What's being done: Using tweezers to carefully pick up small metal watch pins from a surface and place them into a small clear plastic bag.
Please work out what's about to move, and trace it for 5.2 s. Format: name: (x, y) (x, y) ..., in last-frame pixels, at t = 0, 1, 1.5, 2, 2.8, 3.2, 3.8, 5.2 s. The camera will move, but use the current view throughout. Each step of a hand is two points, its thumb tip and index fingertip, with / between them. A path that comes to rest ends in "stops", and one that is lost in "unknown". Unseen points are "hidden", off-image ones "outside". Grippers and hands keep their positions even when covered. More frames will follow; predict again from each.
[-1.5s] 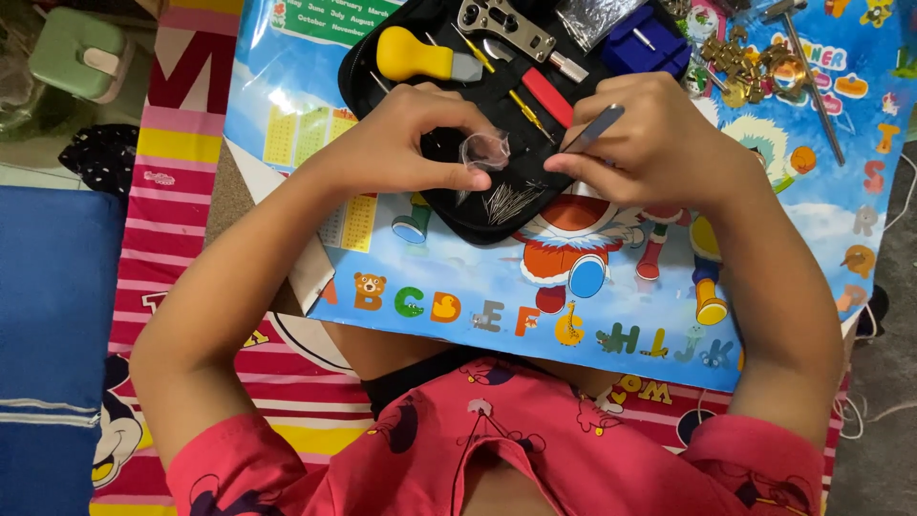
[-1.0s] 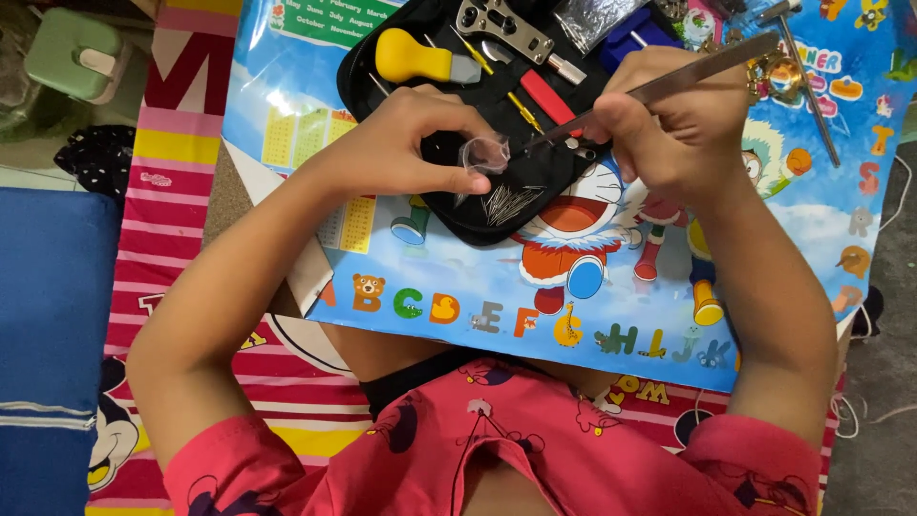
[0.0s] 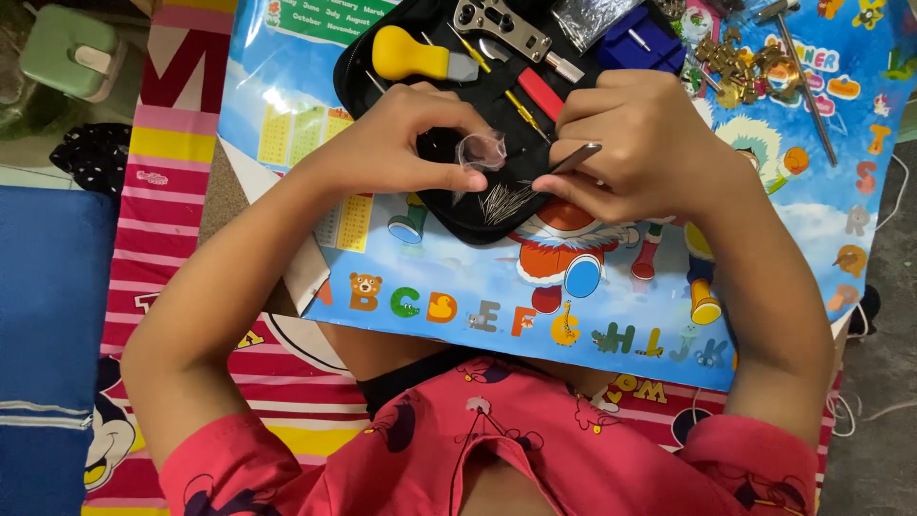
metal tweezers: (559, 168) (597, 128) (628, 95) (568, 142) (628, 114) (617, 122) (546, 171) (611, 117)
right hand: (543, 167)/(574, 167) (561, 146)/(587, 154) (573, 97)/(576, 130) (545, 160)/(569, 159) (562, 117)/(591, 134) (562, 126)/(591, 149) (521, 184)/(546, 179) (551, 133)/(565, 135)

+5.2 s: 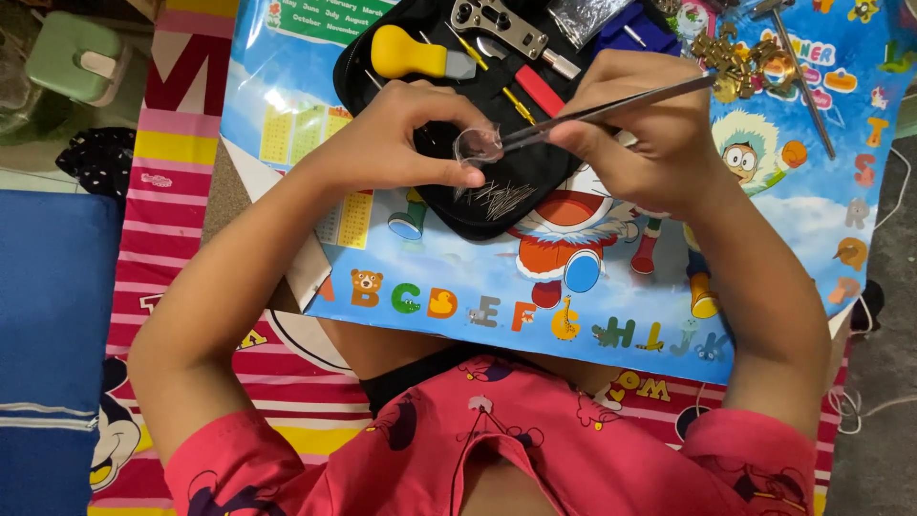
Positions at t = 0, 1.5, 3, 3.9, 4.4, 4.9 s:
metal tweezers: (608, 110) (540, 181) (550, 157) (629, 149) (620, 115) (536, 195)
small clear plastic bag: (476, 151) (466, 120) (468, 121) (469, 124) stops
left hand: (474, 184)/(484, 147) (479, 150)/(480, 104) (478, 151)/(481, 105) (477, 157)/(479, 111) (479, 166)/(481, 124) (478, 161)/(481, 115)
right hand: (548, 127)/(562, 128) (508, 191)/(527, 188) (517, 169)/(539, 167) (569, 170)/(598, 173) (551, 114)/(568, 137) (498, 201)/(527, 205)

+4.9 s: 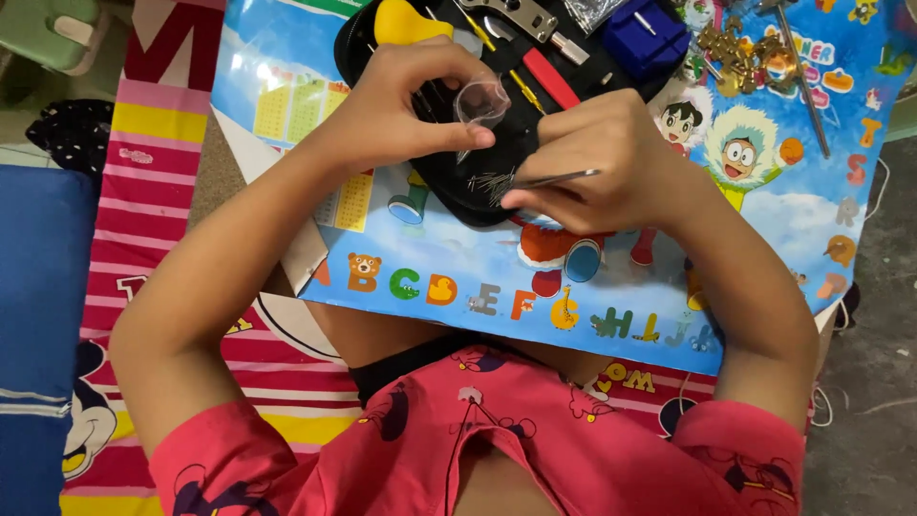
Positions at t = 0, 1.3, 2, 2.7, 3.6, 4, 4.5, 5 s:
metal tweezers: (545, 181) (513, 163) (516, 162) (514, 166) (541, 160) (544, 158) (552, 151) (599, 126)
right hand: (506, 185)/(535, 191) (488, 158)/(516, 182) (491, 155)/(519, 182) (490, 160)/(516, 186) (505, 171)/(535, 170) (507, 169)/(532, 172) (514, 170)/(539, 170) (551, 155)/(577, 177)

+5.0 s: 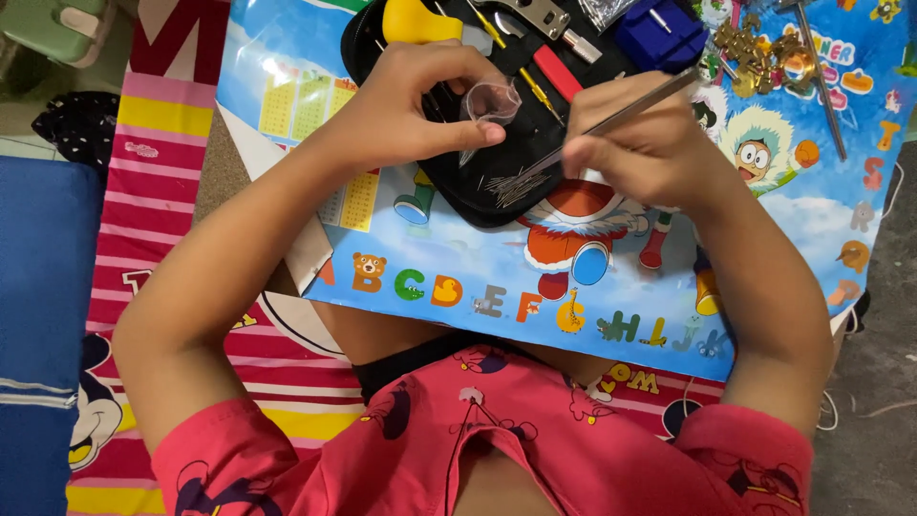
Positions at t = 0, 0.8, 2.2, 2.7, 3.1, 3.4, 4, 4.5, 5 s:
metal tweezers: (609, 123) (650, 48) (555, 148) (576, 148) (698, 86) (660, 76) (665, 77) (651, 121) (651, 126)
small metal watch pin: hidden hidden hidden hidden (541, 145) (524, 124) hidden hidden hidden
right hand: (559, 152)/(585, 175) (630, 48)/(602, 102) (523, 168)/(539, 164) (539, 164)/(587, 175) (661, 90)/(634, 139) (636, 72)/(608, 120) (660, 64)/(621, 83) (637, 119)/(610, 92) (628, 127)/(627, 76)

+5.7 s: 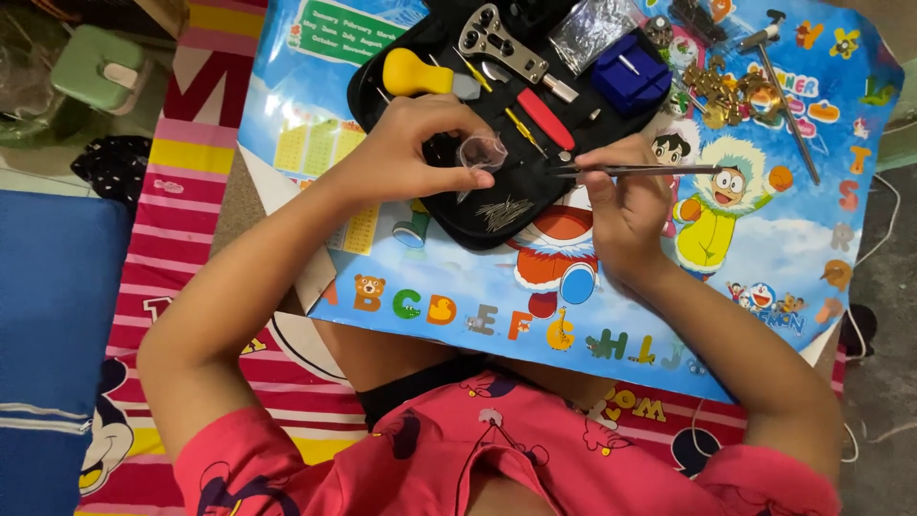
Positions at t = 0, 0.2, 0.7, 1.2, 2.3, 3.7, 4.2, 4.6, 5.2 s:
metal tweezers: (633, 171) (632, 162) (594, 174) (581, 198) (571, 189) (616, 133) (607, 171) (597, 159) (596, 162)
small clear plastic bag: (480, 158) (478, 159) (477, 160) (477, 154) (478, 160) (483, 165) (491, 176) stops
right hand: (584, 169)/(580, 162) (585, 171)/(583, 157) (572, 167)/(574, 163) (540, 206)/(548, 192) (535, 204)/(536, 196) (573, 146)/(593, 129) (560, 185)/(572, 171) (552, 167)/(566, 150) (540, 170)/(555, 150)

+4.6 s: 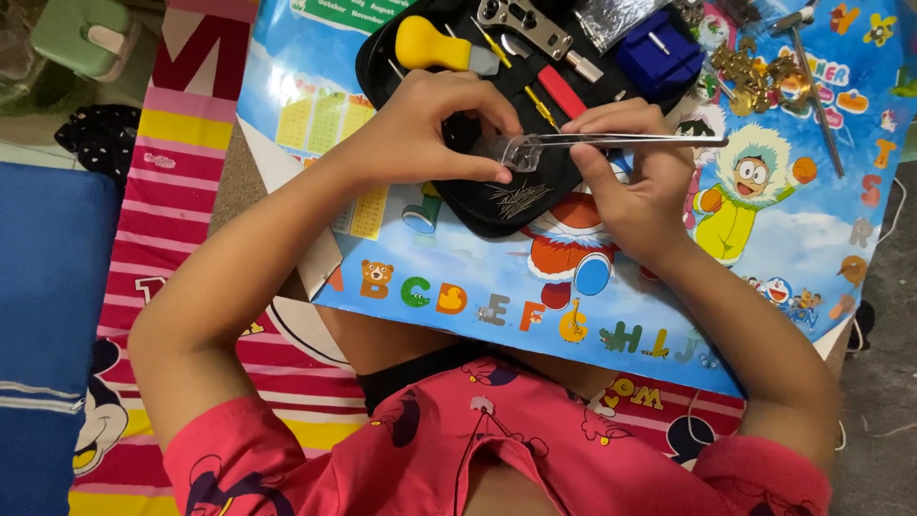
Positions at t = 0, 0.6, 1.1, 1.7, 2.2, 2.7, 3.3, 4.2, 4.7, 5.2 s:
metal tweezers: (625, 140) (625, 143) (626, 133) (649, 147) (594, 177) (584, 182) (621, 167) (612, 174) (592, 172) (684, 156)
small clear plastic bag: (513, 152) (509, 150) (500, 142) (494, 124) (493, 121) (496, 130) (496, 132) (495, 125) (494, 128) (500, 138)
left hand: (503, 180)/(510, 137) (499, 178)/(511, 139) (489, 169)/(501, 134) (492, 149)/(502, 122) (492, 148)/(500, 119) (498, 154)/(503, 128) (496, 158)/(501, 131) (499, 151)/(500, 128) (497, 152)/(500, 129) (501, 161)/(503, 136)
right hand: (574, 148)/(592, 130) (563, 150)/(581, 129) (570, 143)/(589, 121) (604, 159)/(622, 139) (548, 192)/(551, 174) (542, 192)/(544, 179) (575, 172)/(579, 164) (569, 185)/(576, 171) (554, 182)/(559, 178) (619, 152)/(645, 150)

